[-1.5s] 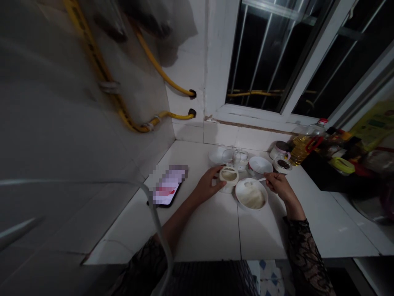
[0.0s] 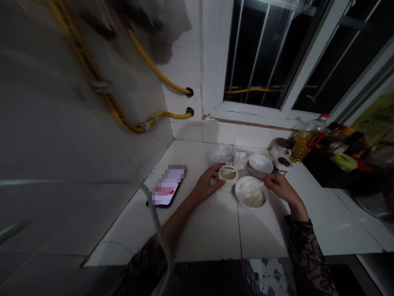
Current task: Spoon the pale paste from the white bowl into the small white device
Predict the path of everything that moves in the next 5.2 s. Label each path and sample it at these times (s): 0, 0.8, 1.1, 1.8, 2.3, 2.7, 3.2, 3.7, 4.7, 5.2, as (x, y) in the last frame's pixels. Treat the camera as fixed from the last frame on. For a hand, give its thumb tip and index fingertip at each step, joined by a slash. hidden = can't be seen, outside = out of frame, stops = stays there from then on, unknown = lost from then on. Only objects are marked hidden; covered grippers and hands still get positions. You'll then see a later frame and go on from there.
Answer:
small white plastic spoon: (254, 188) (253, 183) (247, 169) (256, 181) (248, 194) (255, 188) (253, 182) (236, 176) (252, 191) (255, 186)
right hand: (260, 177)/(271, 186) (260, 171)/(268, 183) (257, 163)/(260, 177) (262, 174)/(266, 183) (252, 182)/(264, 190) (260, 175)/(269, 185) (260, 172)/(268, 184) (243, 174)/(245, 181) (258, 180)/(269, 189) (262, 174)/(271, 185)

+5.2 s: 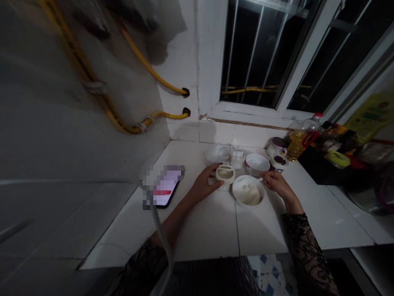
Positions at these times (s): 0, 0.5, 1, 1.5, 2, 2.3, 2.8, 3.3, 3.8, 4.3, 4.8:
small white plastic spoon: (252, 184) (239, 168) (247, 172) (250, 181) (248, 191) (251, 186) (251, 184) (238, 169) (239, 171) (246, 168) (246, 169)
right hand: (259, 173)/(267, 183) (249, 163)/(252, 177) (257, 166)/(260, 177) (256, 176)/(260, 185) (252, 179)/(263, 188) (258, 173)/(266, 184) (257, 174)/(264, 183) (248, 164)/(251, 176) (251, 166)/(252, 177) (258, 164)/(260, 177) (260, 164)/(261, 178)

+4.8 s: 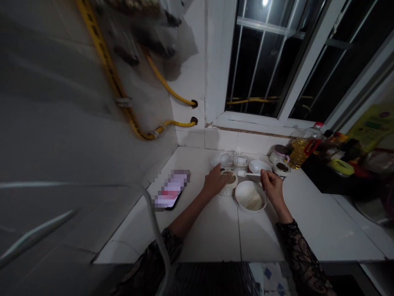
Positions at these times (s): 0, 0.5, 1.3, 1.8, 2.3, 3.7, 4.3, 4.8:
small white plastic spoon: (249, 174) (248, 174) (251, 173) (249, 175) (248, 175) (254, 190) (255, 190) (253, 177)
left hand: (233, 174)/(223, 164) (224, 171)/(220, 162) (241, 176)/(217, 154) (224, 176)/(222, 159) (226, 177)/(223, 164) (228, 183)/(224, 170) (230, 192)/(224, 168) (229, 188)/(224, 171)
right hand: (262, 170)/(263, 183) (260, 170)/(263, 184) (263, 170)/(264, 183) (260, 171)/(262, 184) (259, 170)/(260, 184) (256, 186)/(266, 196) (261, 179)/(271, 190) (262, 169)/(267, 182)

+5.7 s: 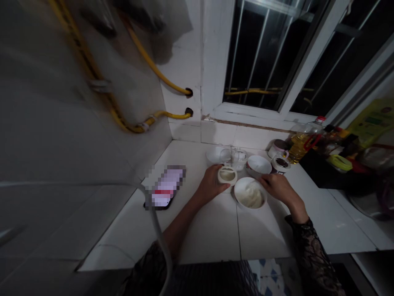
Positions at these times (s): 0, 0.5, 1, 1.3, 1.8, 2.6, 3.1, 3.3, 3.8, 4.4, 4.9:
small white plastic spoon: (252, 184) (255, 182) (253, 186) (254, 185) (240, 172) (245, 185) (250, 191) (252, 189) (253, 182) (241, 171) (253, 189)
right hand: (259, 178)/(262, 186) (255, 179)/(266, 189) (259, 178)/(268, 188) (259, 175)/(267, 187) (248, 167)/(250, 178) (249, 179)/(251, 184) (255, 178)/(261, 189) (258, 175)/(265, 187) (260, 170)/(265, 183) (250, 167)/(251, 174) (255, 181)/(258, 189)

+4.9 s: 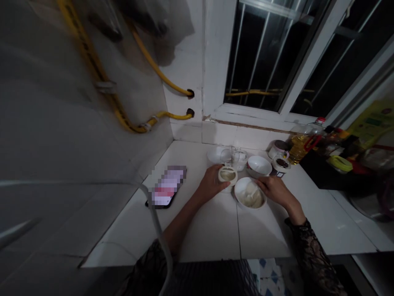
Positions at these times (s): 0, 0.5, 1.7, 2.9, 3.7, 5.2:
small white plastic spoon: (253, 189) (253, 191) (234, 173) (251, 190) (254, 185) (254, 190)
right hand: (255, 181)/(258, 189) (259, 179)/(264, 190) (244, 166)/(246, 174) (256, 178)/(265, 188) (260, 174)/(266, 185) (256, 180)/(259, 186)

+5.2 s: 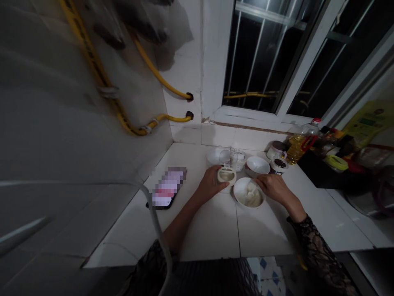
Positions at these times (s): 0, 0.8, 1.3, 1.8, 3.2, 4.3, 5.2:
small white plastic spoon: (253, 190) (251, 190) (252, 190) (253, 188) (233, 173) (250, 189) (252, 187)
right hand: (254, 179)/(257, 185) (257, 177)/(264, 188) (258, 177)/(265, 188) (260, 177)/(260, 187) (242, 166)/(244, 174) (254, 179)/(261, 190) (261, 175)/(266, 189)

